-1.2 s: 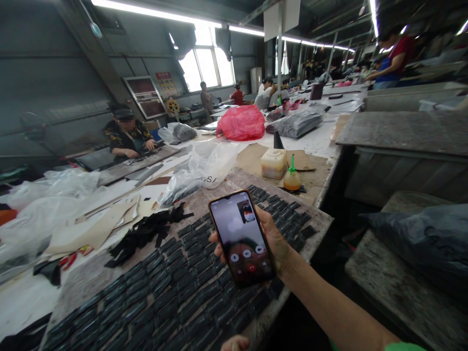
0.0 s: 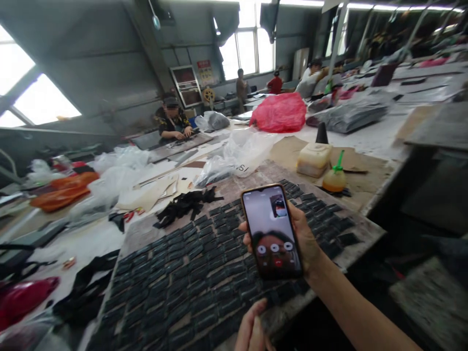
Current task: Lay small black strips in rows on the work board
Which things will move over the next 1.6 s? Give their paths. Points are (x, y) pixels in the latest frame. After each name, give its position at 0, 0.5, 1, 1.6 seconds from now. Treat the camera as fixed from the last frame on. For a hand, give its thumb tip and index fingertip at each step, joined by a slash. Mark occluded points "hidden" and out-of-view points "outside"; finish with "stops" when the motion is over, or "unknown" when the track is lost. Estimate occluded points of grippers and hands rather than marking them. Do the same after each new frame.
smartphone: (272, 232) (263, 235) (254, 239) (229, 253)
right hand: (276, 202)/(241, 215) (272, 201)/(236, 216) (262, 207)/(229, 222) (236, 215)/(201, 241)

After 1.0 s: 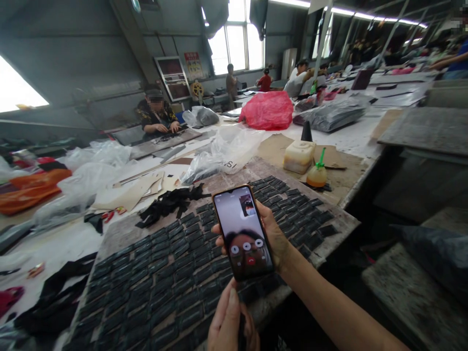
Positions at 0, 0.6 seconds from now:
smartphone: (243, 233) (217, 248)
right hand: (251, 201)/(217, 216) (226, 210)/(189, 236)

